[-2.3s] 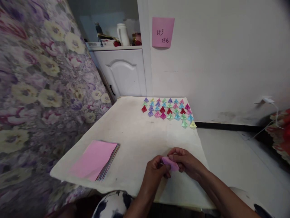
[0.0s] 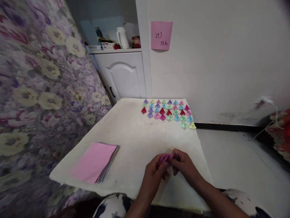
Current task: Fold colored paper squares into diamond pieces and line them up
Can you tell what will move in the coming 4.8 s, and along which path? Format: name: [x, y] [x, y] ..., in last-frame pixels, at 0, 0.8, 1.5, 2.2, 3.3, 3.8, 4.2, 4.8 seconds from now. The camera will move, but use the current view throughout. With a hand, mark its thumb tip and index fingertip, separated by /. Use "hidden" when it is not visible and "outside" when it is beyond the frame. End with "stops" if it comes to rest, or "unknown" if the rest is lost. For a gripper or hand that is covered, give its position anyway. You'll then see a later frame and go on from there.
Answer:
small folded pink paper piece: [167, 158] [165, 164] [166, 165] [165, 162] [164, 159] [165, 158] [164, 164] [164, 166]
left hand: [169, 163]/[170, 157] [166, 161]/[165, 165] [168, 167]/[166, 163] [165, 161]/[163, 158] [163, 159]/[164, 163] [160, 157]/[164, 162] [162, 161]/[166, 164] [163, 162]/[168, 163]
right hand: [167, 157]/[172, 162] [169, 160]/[172, 161] [173, 163]/[171, 162] [169, 160]/[168, 158] [164, 163]/[165, 162] [166, 160]/[166, 162] [166, 166]/[166, 165] [167, 167]/[167, 166]

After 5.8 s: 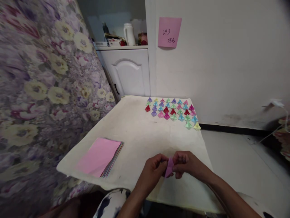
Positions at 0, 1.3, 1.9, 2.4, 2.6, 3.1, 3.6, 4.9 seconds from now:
small folded pink paper piece: [169, 167] [164, 163] [167, 162] [166, 162] [168, 163] [168, 159] [168, 161] [171, 161]
left hand: [168, 162]/[172, 165] [167, 163]/[167, 161] [168, 162]/[169, 163] [168, 164]/[169, 164] [169, 163]/[171, 163] [172, 161]/[172, 163] [174, 162]/[173, 168] [172, 162]/[171, 166]
right hand: [173, 170]/[173, 167] [168, 163]/[170, 162] [169, 160]/[169, 161] [168, 162]/[167, 160] [168, 159]/[168, 157] [170, 157]/[170, 159] [170, 161]/[171, 161] [172, 155]/[175, 160]

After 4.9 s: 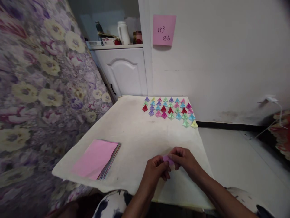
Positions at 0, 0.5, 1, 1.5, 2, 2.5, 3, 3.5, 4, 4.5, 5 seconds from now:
small folded pink paper piece: [168, 160] [165, 156] [165, 156] [165, 157] [165, 157] [163, 157] [161, 156] [160, 156] [161, 156] [163, 156] [165, 159]
left hand: [169, 162]/[168, 166] [167, 159]/[167, 164] [168, 159]/[169, 164] [167, 159]/[168, 164] [168, 159]/[168, 166] [167, 160]/[167, 164] [164, 160]/[165, 162] [161, 159]/[163, 160] [162, 154]/[162, 159] [165, 156]/[164, 161] [167, 159]/[166, 164]
right hand: [168, 155]/[172, 159] [169, 157]/[169, 153] [169, 157]/[170, 154] [168, 158]/[169, 156] [168, 157]/[169, 157] [168, 160]/[165, 163] [167, 162]/[159, 162] [165, 162]/[160, 162] [168, 159]/[164, 156] [164, 158]/[168, 161] [167, 156]/[169, 157]

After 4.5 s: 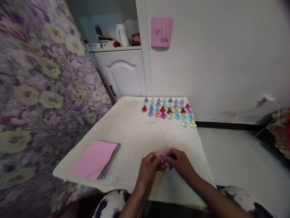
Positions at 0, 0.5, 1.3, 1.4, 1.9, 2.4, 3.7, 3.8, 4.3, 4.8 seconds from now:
left hand: [164, 156]/[163, 161] [166, 159]/[165, 163] [168, 160]/[168, 162] [168, 160]/[168, 162] [165, 159]/[164, 160] [165, 159]/[163, 159] [165, 160]/[166, 161] [164, 160]/[166, 162] [161, 155]/[165, 158] [160, 158]/[162, 159]

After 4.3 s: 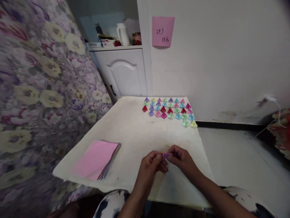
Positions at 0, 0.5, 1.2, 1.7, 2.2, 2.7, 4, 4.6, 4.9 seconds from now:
small folded pink paper piece: [166, 156] [167, 157] [163, 159] [161, 160] [162, 161] [162, 161] [164, 157] [163, 155] [162, 155]
left hand: [162, 155]/[166, 158] [161, 158]/[164, 159] [160, 159]/[161, 161] [159, 159]/[159, 161] [158, 162]/[160, 163] [156, 161]/[157, 163] [158, 163]/[164, 160] [159, 161]/[164, 159] [159, 159]/[161, 155]
right hand: [167, 156]/[170, 158] [168, 156]/[169, 159] [167, 159]/[166, 163] [165, 160]/[166, 163] [165, 161]/[164, 164] [165, 160]/[165, 163] [169, 157]/[169, 158] [168, 154]/[168, 156] [168, 154]/[169, 155]

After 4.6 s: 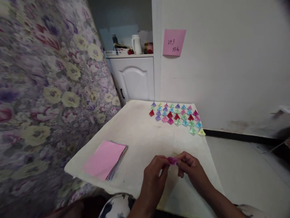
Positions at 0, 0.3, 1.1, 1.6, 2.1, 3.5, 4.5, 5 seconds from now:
small folded pink paper piece: [172, 160] [170, 160] [170, 165] [171, 160] [169, 162] [182, 210] [172, 154] [171, 154]
left hand: [168, 166]/[173, 164] [168, 165]/[170, 160] [169, 164]/[169, 162] [168, 163]/[171, 160] [166, 164]/[168, 166] [179, 210]/[183, 217] [170, 155]/[173, 157] [169, 153]/[171, 156]
right hand: [177, 160]/[177, 162] [177, 160]/[177, 162] [174, 164]/[172, 165] [175, 161]/[174, 162] [171, 164]/[171, 165] [186, 211]/outside [176, 155]/[176, 156] [176, 155]/[176, 155]

